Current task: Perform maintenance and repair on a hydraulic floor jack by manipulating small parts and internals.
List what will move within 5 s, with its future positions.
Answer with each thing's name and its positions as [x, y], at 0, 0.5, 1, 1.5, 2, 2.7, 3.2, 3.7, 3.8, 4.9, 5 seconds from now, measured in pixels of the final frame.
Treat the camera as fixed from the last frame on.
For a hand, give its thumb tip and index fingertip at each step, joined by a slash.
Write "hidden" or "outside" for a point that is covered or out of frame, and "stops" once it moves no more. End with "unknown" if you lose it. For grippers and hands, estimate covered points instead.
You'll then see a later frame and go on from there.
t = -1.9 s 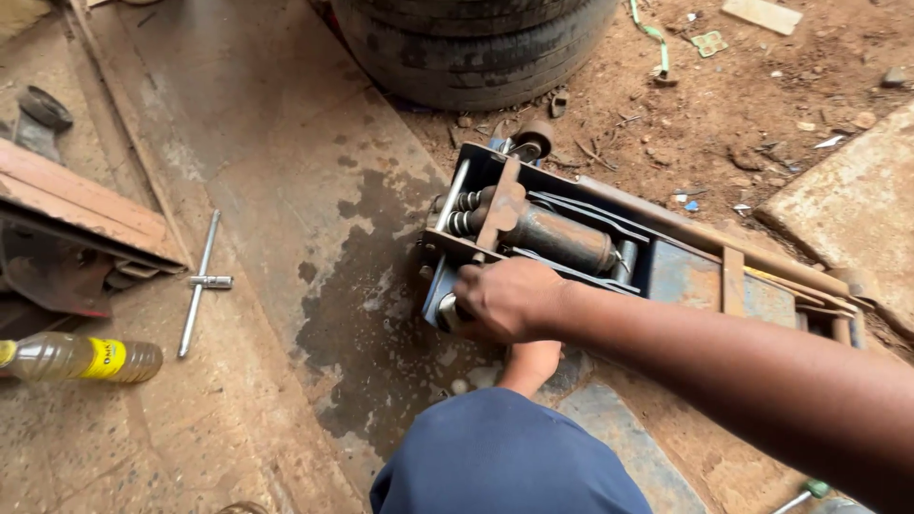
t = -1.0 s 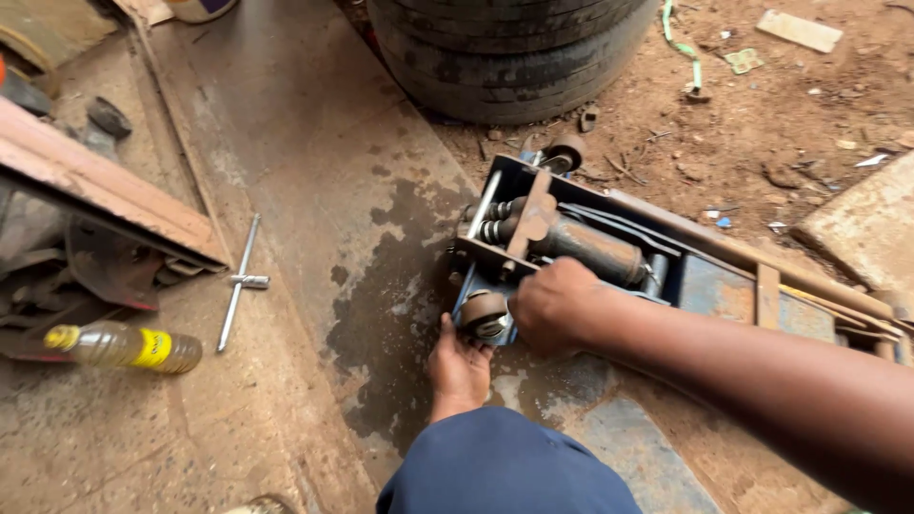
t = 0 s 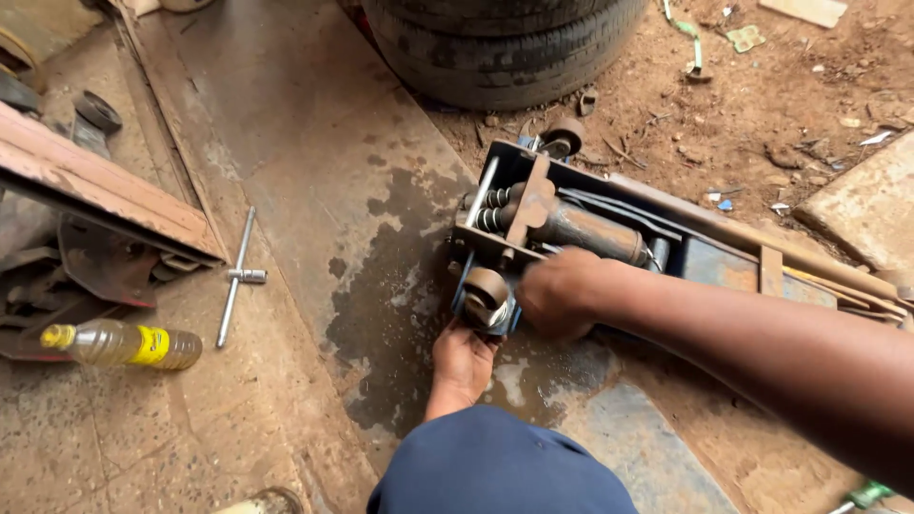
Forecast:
rusty swivel caster wheel: [486, 296] [491, 291] [491, 299] [492, 306] [487, 307] [477, 308] [491, 308] [507, 300] [510, 295] [507, 309] [493, 314]
left hand: [472, 318]/[477, 297] [473, 318]/[480, 300] [474, 320]/[480, 300] [473, 319]/[482, 301] [472, 321]/[479, 303] [479, 324]/[486, 306] [460, 298]/[462, 284] [490, 303]/[516, 284] [490, 274]/[485, 259] [485, 312]/[505, 293] [453, 330]/[456, 330]
right hand: [519, 298]/[537, 301] [520, 294]/[527, 283] [528, 297]/[508, 284] [547, 337]/[567, 340] [517, 305]/[490, 267] [465, 308]/[468, 278] [486, 301]/[534, 303] [618, 277]/[627, 278] [623, 279]/[629, 278] stops

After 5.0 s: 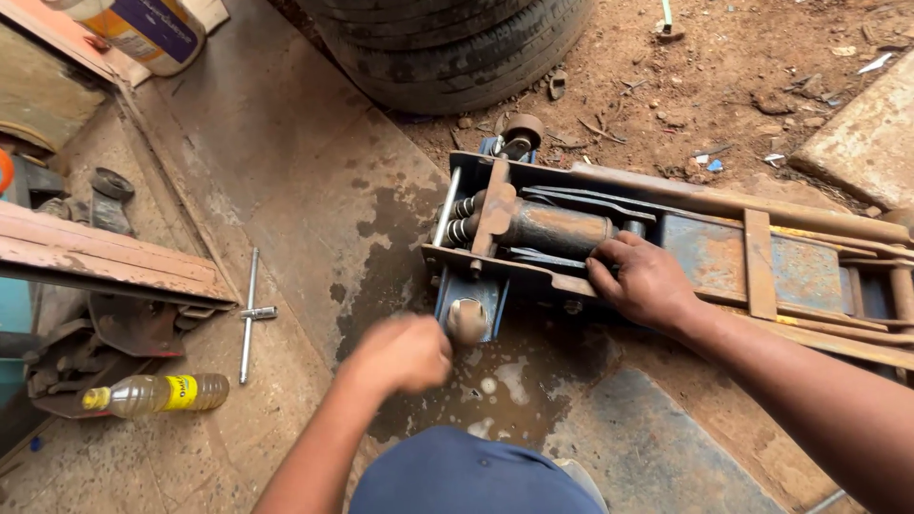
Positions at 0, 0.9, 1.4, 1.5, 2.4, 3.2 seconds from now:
rusty swivel caster wheel: [466, 320] [476, 316] [476, 313] [477, 309] [475, 315] [461, 301]
left hand: [422, 343]/[429, 341] [439, 323]/[480, 283] [465, 338]/[442, 315] [459, 344]/[455, 291] [491, 374]/[472, 362] [408, 354]/[421, 348]

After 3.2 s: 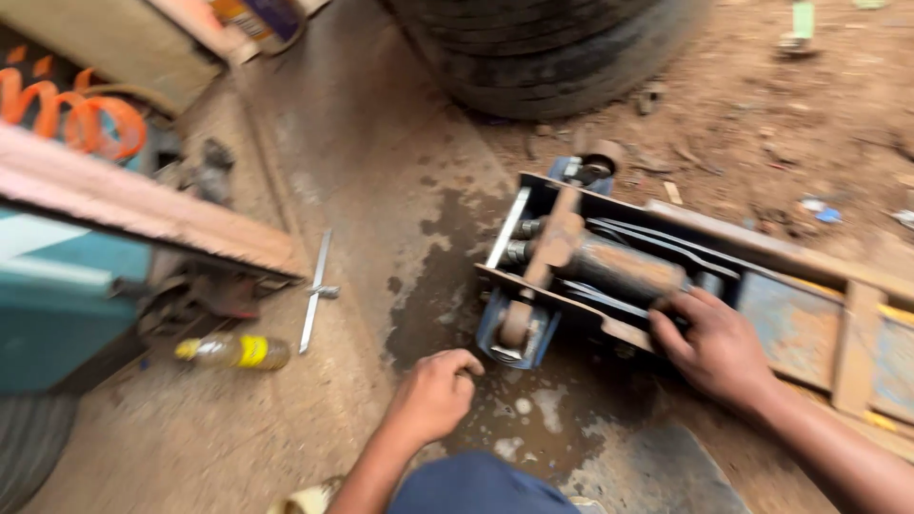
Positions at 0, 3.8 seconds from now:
left hand: [459, 373]/[472, 368] outside
right hand: [652, 321]/[660, 317] outside

